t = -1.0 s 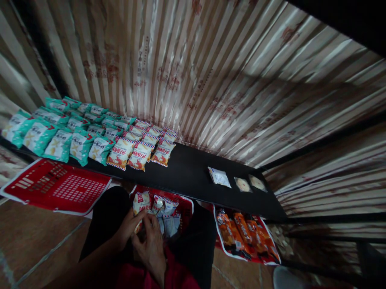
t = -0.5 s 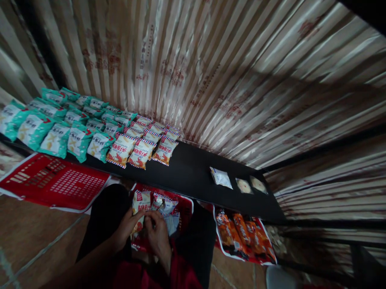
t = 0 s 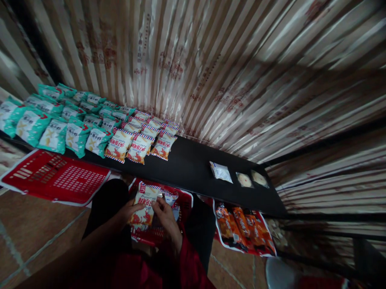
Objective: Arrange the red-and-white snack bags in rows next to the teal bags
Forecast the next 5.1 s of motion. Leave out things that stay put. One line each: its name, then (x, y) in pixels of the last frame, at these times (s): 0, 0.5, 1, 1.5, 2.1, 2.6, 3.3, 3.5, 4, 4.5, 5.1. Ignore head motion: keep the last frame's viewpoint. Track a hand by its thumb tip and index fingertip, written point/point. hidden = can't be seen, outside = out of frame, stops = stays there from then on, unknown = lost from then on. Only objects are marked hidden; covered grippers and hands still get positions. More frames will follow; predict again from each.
red-and-white snack bag: (142, 214) (155, 197) (158, 185) (156, 181) (158, 172) (161, 167) (164, 155) (162, 153) stops
left hand: (148, 203)/(150, 200) (156, 197)/(156, 193) (153, 194)/(151, 185) (151, 189)/(149, 183) (153, 181)/(150, 176) (156, 176)/(155, 170) (153, 176)/(156, 164) (152, 175)/(157, 165) (152, 173)/(157, 165) (153, 173)/(158, 163) (156, 186)/(162, 181)
right hand: (153, 201)/(151, 197) (161, 197)/(159, 195) (163, 187)/(163, 184) (158, 188)/(159, 184) (156, 185)/(157, 179) (160, 175)/(161, 172) (162, 161)/(162, 159) (161, 159)/(161, 158) (161, 159)/(166, 155) (163, 157)/(168, 153) (165, 173)/(164, 168)

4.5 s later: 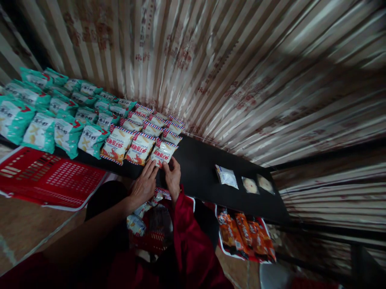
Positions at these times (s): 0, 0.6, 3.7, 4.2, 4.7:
red-and-white snack bag: hidden hidden (159, 215) (167, 222) (163, 225)
left hand: (153, 179)/(159, 167) (157, 194)/(163, 188) (157, 205)/(158, 208) (163, 229)/(168, 225) (156, 228)/(160, 222)
right hand: (166, 162)/(170, 157) (167, 179)/(166, 173) (169, 212)/(171, 205) (176, 219)/(171, 211) (171, 223)/(167, 206)

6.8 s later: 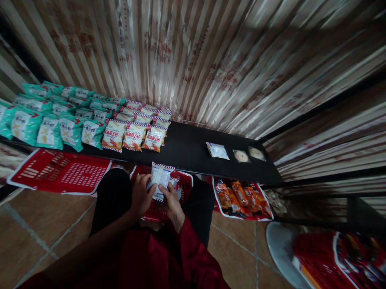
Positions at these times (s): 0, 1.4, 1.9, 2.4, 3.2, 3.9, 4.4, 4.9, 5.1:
red-and-white snack bag: (160, 181) (151, 187) (144, 186) (146, 186) (164, 173) (182, 160) (186, 147) (187, 131) (185, 128)
left hand: (154, 184)/(153, 177) (149, 188)/(148, 184) (150, 189)/(146, 187) (151, 189)/(146, 187) (164, 175)/(161, 170) (172, 168)/(172, 162) (176, 155)/(176, 150) (180, 142)/(179, 136) (180, 138)/(178, 132)
right hand: (160, 186)/(162, 178) (153, 191)/(155, 186) (153, 195)/(150, 191) unknown

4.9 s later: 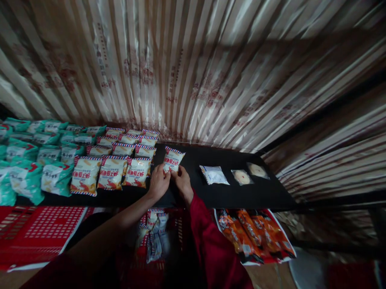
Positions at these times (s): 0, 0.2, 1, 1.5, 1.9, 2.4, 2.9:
red-and-white snack bag: (173, 161) (171, 156) (168, 144) (165, 143) (164, 143) (165, 143) (163, 147)
left hand: (167, 172)/(165, 164) (167, 167)/(165, 159) (169, 156)/(168, 152) (167, 154)/(165, 149) (168, 153)/(165, 149) (168, 155)/(168, 151) (170, 178)/(172, 171)

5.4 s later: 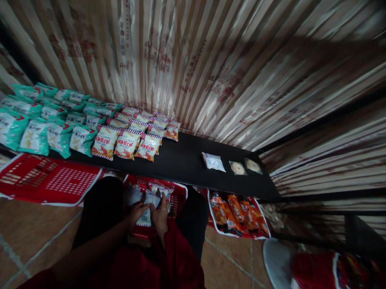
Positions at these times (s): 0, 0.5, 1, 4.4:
left hand: (153, 204)/(149, 208) (148, 199)/(149, 199) (145, 196)/(146, 196) unknown

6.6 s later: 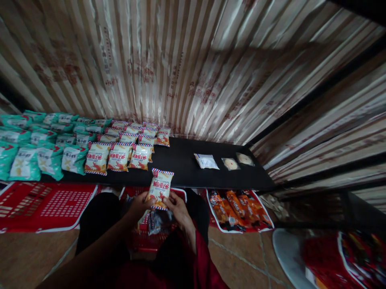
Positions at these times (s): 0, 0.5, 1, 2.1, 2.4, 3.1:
red-and-white snack bag: (160, 189) (161, 180) (164, 173) (162, 185) (162, 182) (166, 173)
right hand: (163, 200)/(163, 192) (166, 186)/(165, 184) (167, 180)/(166, 179) (167, 179)/(167, 179) (169, 179)/(167, 178) (170, 174)/(170, 175)

